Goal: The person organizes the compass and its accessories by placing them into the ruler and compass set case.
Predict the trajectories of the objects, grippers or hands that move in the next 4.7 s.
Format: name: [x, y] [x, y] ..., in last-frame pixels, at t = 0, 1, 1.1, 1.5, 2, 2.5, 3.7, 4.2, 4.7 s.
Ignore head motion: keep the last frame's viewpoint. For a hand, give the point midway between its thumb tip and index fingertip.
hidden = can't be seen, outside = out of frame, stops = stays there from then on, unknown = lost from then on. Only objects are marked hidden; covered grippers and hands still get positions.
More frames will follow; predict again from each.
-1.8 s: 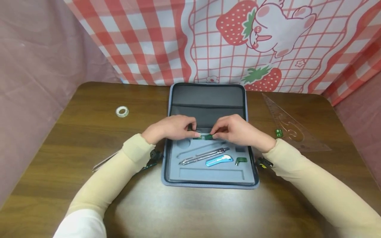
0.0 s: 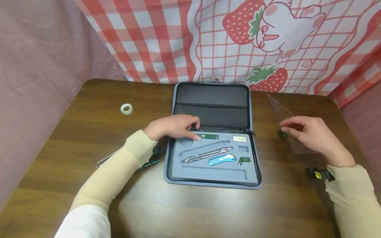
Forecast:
green pencil sharpener: [283, 134] [274, 134] [268, 136] [260, 136] [249, 141] [243, 148] stops
right hand: [285, 129] [272, 136] [269, 137] [263, 137] [253, 145] [245, 150] [246, 148] [246, 149] [244, 151]

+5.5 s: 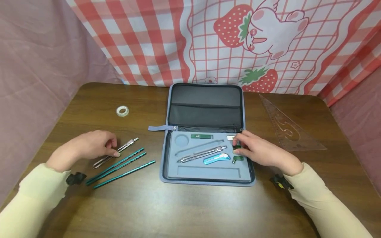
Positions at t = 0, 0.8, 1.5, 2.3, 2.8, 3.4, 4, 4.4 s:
silver metal compass: [118, 151] [121, 149] [151, 138] [203, 143] [203, 142] [202, 141] [201, 144] [201, 145]
left hand: [124, 149] [123, 152] [153, 143] [205, 146] [206, 144] [206, 144] [203, 148] [202, 148]
right hand: [237, 149] [237, 150] [237, 149] [239, 148] [221, 138] [217, 138] [214, 141] [216, 142]

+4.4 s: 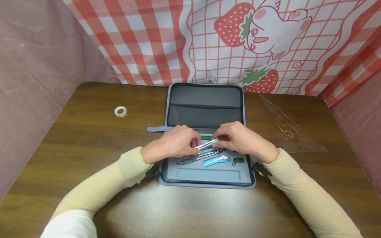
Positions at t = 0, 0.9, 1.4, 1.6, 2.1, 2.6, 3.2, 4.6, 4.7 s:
silver metal compass: [201, 146] [200, 148] [201, 148] [201, 148] [201, 148] [201, 149] [228, 151] stops
left hand: [202, 150] [203, 150] [206, 151] [206, 151] [205, 151] [204, 151] [166, 146] [125, 169] [129, 166]
right hand: [216, 143] [219, 144] [220, 145] [220, 144] [220, 145] [220, 146] [223, 153] stops

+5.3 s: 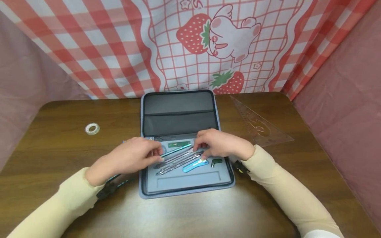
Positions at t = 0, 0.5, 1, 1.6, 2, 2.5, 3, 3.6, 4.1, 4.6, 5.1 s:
green pencil: [163, 156] [186, 166] [184, 173] [183, 176] [183, 176] [187, 176] stops
green pencil: [92, 189] [92, 189] [92, 189] [92, 189] [92, 189] [92, 189] [92, 189] [87, 195] [102, 180] [173, 167] [185, 169]
left hand: [165, 159] [190, 167] [187, 174] [184, 177] [183, 177] [178, 167] [118, 169] [101, 189] [117, 178] [185, 164] [195, 168]
right hand: [202, 155] [215, 161] [217, 168] [217, 175] [213, 172] stops

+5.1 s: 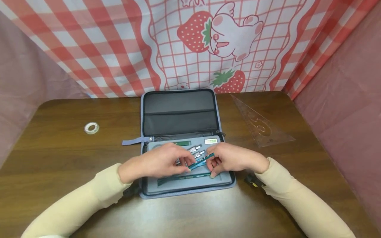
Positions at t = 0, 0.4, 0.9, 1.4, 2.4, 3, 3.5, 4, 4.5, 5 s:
green pencil: [186, 169] [189, 176] [187, 179] stops
green pencil: [99, 197] [99, 197] [99, 197] [99, 197] [99, 197] [100, 195] [135, 174] [190, 170] [189, 176] [190, 177]
left hand: [196, 168] [194, 176] [190, 180] [189, 179] [119, 181] [103, 197] [138, 177] [189, 172] [189, 177] [189, 179]

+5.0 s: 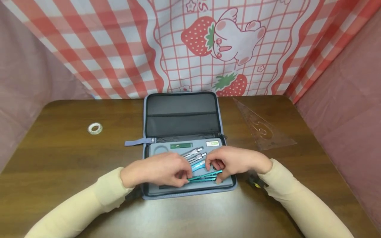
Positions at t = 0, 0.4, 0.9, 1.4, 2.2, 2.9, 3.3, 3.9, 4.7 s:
small tape roll: [95, 128] [95, 128] [95, 128] [95, 128] [95, 128] [96, 127] [100, 126] [150, 138] [160, 151]
left hand: [191, 180] [191, 182] [189, 183] [189, 183] [163, 149] [104, 126] [107, 126] [156, 140] [168, 155]

